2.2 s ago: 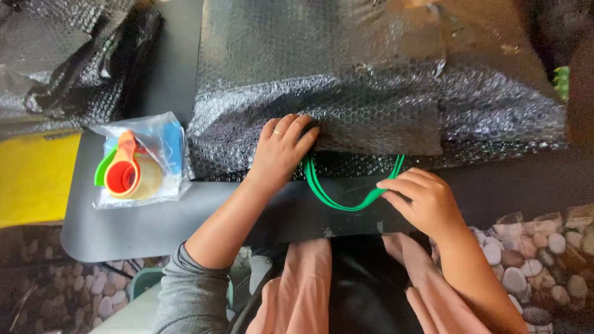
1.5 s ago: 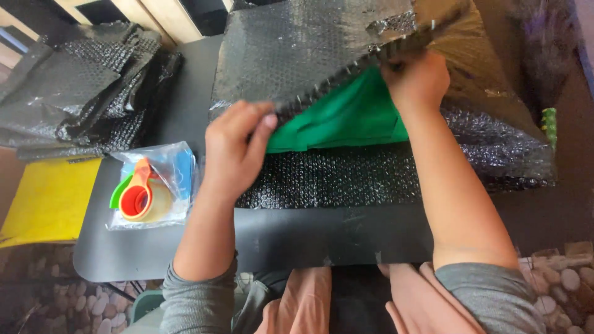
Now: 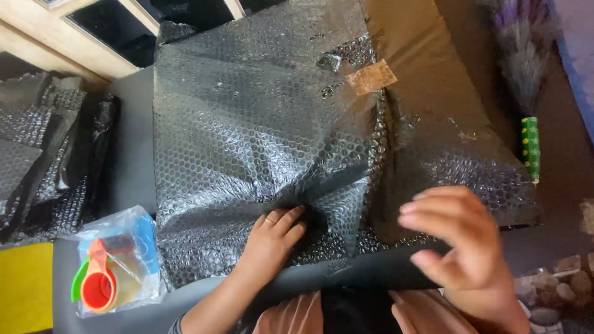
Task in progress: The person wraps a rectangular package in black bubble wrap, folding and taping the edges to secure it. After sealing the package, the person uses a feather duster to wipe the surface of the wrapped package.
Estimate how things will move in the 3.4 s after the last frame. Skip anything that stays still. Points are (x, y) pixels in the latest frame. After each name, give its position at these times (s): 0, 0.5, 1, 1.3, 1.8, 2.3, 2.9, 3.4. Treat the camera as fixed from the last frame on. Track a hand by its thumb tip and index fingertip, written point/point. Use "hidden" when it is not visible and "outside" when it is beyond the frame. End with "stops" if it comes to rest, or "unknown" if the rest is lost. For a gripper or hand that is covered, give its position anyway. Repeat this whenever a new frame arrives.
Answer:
package in black bubble wrap: (311, 130) (312, 138) (321, 143) (320, 144) (324, 143) (322, 147) (320, 141) (317, 139)
left hand: (296, 236)/(303, 225) (301, 238)/(304, 237) (303, 252)/(303, 254) (299, 227)/(300, 229) (323, 268)/(305, 205) (325, 269)/(306, 197) (302, 198)/(300, 191) (285, 172)/(290, 171)
right hand: (417, 254)/(406, 219) (377, 209)/(380, 184) (407, 163)/(414, 158) (381, 191)/(379, 196) (345, 263)/(340, 209) (346, 220)/(350, 214) (340, 169)/(341, 168) (338, 167)/(345, 162)

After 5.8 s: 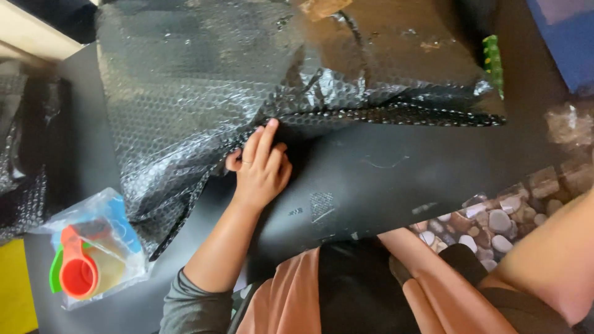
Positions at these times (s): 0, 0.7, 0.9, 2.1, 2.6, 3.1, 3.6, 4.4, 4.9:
package in black bubble wrap: (278, 65) (260, 63) (261, 65) (272, 68) (278, 67) (270, 77) (269, 67) (254, 85) (247, 87)
left hand: (283, 155)/(283, 146) (280, 159)/(283, 149) (281, 159)/(283, 148) (168, 204)/(149, 195) (209, 252)/(194, 251) (262, 264)/(227, 203) (213, 212)/(192, 202) (175, 210)/(167, 206) (175, 209)/(167, 206)
right hand: (542, 126)/(544, 123) (278, 113)/(284, 105) (282, 131)/(275, 115) (218, 228)/(199, 226) (267, 222)/(244, 219) (259, 237)/(266, 241) (194, 194)/(204, 200) unknown

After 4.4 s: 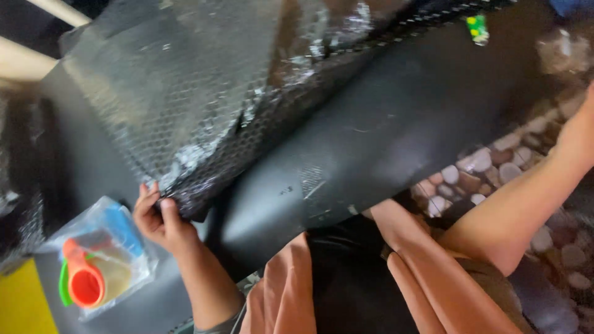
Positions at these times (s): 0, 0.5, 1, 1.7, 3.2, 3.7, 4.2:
package in black bubble wrap: (223, 65) (217, 69) (241, 57) (215, 59) (213, 76) (218, 87) (224, 81)
piece of clear tape: hidden outside (458, 112) (152, 187) hidden hidden hidden
left hand: (165, 201)/(156, 198) (166, 200)/(158, 198) (173, 194)/(166, 193) (174, 197)/(168, 192) (154, 189)/(119, 163) (343, 196)/(353, 176) (336, 183)/(336, 182)

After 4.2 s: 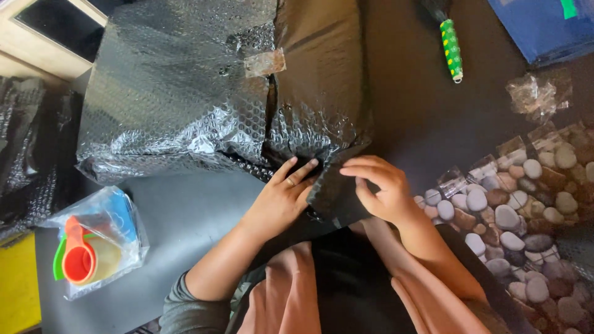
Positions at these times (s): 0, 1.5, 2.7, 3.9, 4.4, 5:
package in black bubble wrap: (227, 88) (228, 79) (223, 81) (214, 82) (220, 96) (204, 120)
piece of clear tape: hidden hidden (429, 139) (325, 138) hidden hidden
left hand: (316, 187)/(316, 187) (354, 181)/(343, 150) (366, 190)/(367, 160) (355, 191)/(363, 174) (255, 232)/(222, 217) (270, 255)/(209, 225)
right hand: (356, 176)/(342, 169) (356, 151)/(378, 121) (447, 138)/(450, 142) (327, 114)/(347, 93) (338, 164)/(350, 146) (338, 43)/(350, 56)

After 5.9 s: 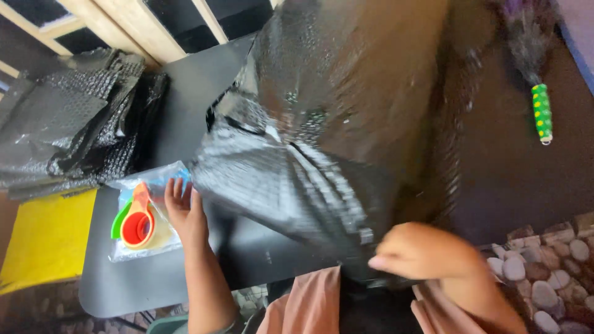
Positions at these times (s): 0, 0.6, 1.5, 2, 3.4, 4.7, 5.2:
package in black bubble wrap: (334, 125) (328, 119) (330, 111) (331, 110) (331, 100) (319, 110) (314, 108)
left hand: (201, 193)/(173, 179) (257, 238)/(202, 204) (281, 224)/(267, 201) (267, 200)/(260, 199) (310, 165)/(307, 164) (326, 205)/(313, 173) (326, 204)/(315, 174)
right hand: (371, 263)/(396, 265) (377, 141)/(370, 124) (378, 184)/(371, 172) (314, 209)/(312, 181) (327, 173)/(326, 173) outside outside

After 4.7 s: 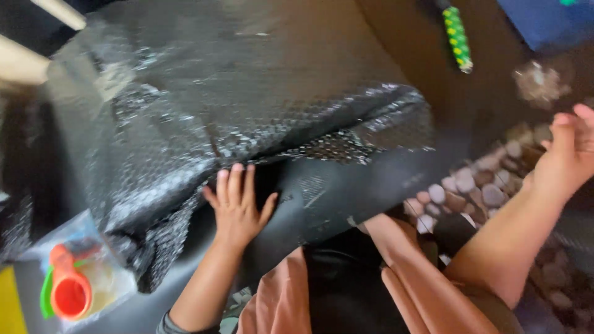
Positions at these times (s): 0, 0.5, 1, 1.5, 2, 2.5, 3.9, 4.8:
package in black bubble wrap: (232, 97) (225, 97) (238, 94) (227, 93) (228, 95) (226, 84) (250, 108) (248, 97)
piece of clear tape: hidden (522, 127) (420, 132) (251, 157) (252, 169) hidden hidden hidden
left hand: (275, 195)/(250, 168) (275, 194)/(252, 169) (267, 191)/(262, 181) (265, 192)/(261, 184) (266, 191)/(260, 181) (144, 224)/(119, 219) (236, 257)/(225, 258) (229, 241)/(213, 239)
right hand: (551, 126)/(568, 116) (525, 135)/(527, 135) (397, 145)/(407, 137) (258, 156)/(263, 159) (259, 187)/(253, 184) (253, 162)/(239, 143) (268, 239)/(267, 243) (187, 223)/(198, 227)

